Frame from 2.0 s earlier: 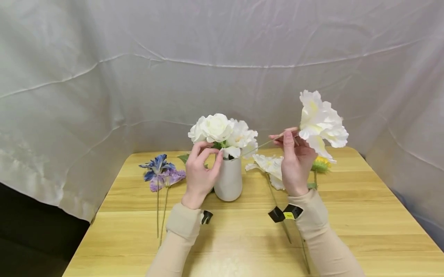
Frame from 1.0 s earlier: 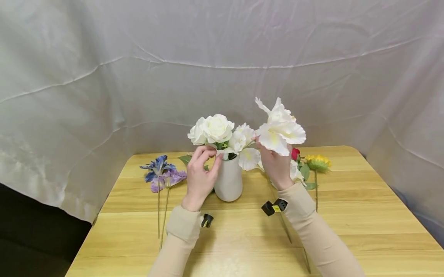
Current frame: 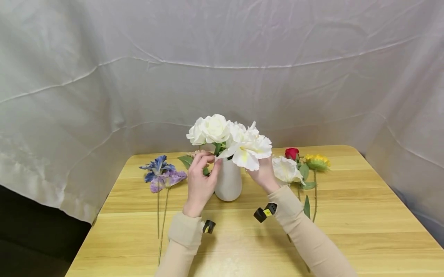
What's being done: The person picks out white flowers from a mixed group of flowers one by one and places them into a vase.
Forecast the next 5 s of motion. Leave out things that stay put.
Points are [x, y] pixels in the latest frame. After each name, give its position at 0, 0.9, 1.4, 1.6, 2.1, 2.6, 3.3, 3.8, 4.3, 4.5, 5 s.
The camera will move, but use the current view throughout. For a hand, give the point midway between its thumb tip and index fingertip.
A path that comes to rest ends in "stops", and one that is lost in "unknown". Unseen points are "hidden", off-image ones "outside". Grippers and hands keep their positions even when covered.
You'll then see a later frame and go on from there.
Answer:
left hand: [221, 160] [220, 166] [219, 165] [220, 164] [223, 166] [220, 165] [225, 164] [242, 179] [263, 193] [270, 200] [274, 205]
right hand: [248, 153] [244, 149] [251, 165] [256, 168] [276, 163] [284, 165] [287, 173] [293, 181] [291, 194] [291, 197] [293, 201]

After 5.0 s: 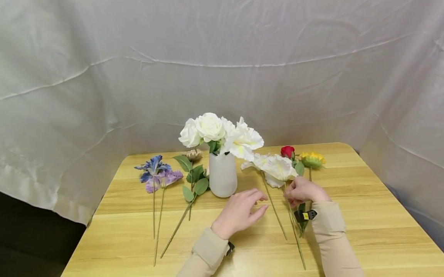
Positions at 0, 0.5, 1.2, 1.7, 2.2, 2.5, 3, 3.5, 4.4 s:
white iris flower: [280, 170] [280, 167] [287, 150] [289, 136] [288, 130] [286, 126] [290, 109] [321, 100] [314, 104]
left hand: [269, 203] [266, 201] [259, 193] [250, 184] [239, 176] [227, 170] [226, 163] [223, 151] [217, 147]
right hand: [288, 199] [288, 196] [286, 180] [283, 166] [273, 160] [269, 155] [264, 138] [276, 124] [273, 125]

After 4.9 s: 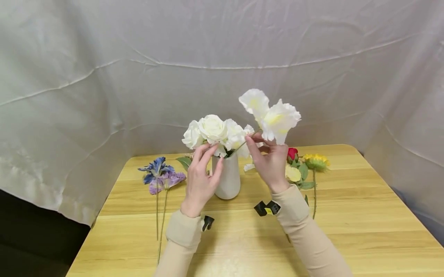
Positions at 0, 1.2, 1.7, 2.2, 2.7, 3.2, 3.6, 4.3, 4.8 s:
white iris flower: [271, 118] hidden [237, 145] stops
left hand: [222, 152] [221, 160] [219, 162] [219, 165] [218, 177] [249, 194] [263, 204] [265, 212] [262, 210]

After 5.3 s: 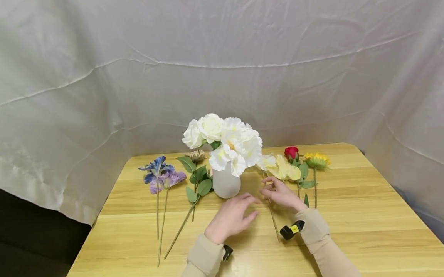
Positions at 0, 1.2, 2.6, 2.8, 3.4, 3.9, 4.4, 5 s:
white iris flower: [266, 162] [264, 162] [300, 128] [300, 128] [300, 127] [305, 126] [316, 123] [344, 119]
white ceramic vase: [226, 179] [226, 179] [228, 180] [229, 180] [231, 179] [239, 178] stops
white rose: [193, 134] [193, 134] [193, 134] [193, 134] [193, 134] [193, 134] [193, 134] [231, 155]
left hand: [260, 207] [250, 195] [216, 170] [218, 171] [221, 173] [228, 178] [215, 171] [246, 170]
right hand: [262, 185] [262, 182] [288, 158] [289, 158] [289, 158] [292, 156] [295, 154] [298, 140]

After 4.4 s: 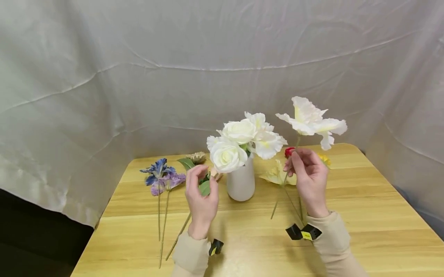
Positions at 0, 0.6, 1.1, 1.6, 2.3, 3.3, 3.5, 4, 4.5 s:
white iris flower: [310, 123] [335, 119] [359, 130] [342, 127] [322, 123] [259, 135] [255, 139] [260, 141] [255, 144]
white rose: [228, 156] [229, 156] [217, 142] stops
left hand: [215, 172] [245, 170] [227, 151] stops
right hand: [294, 154] [296, 140] [305, 137] unknown

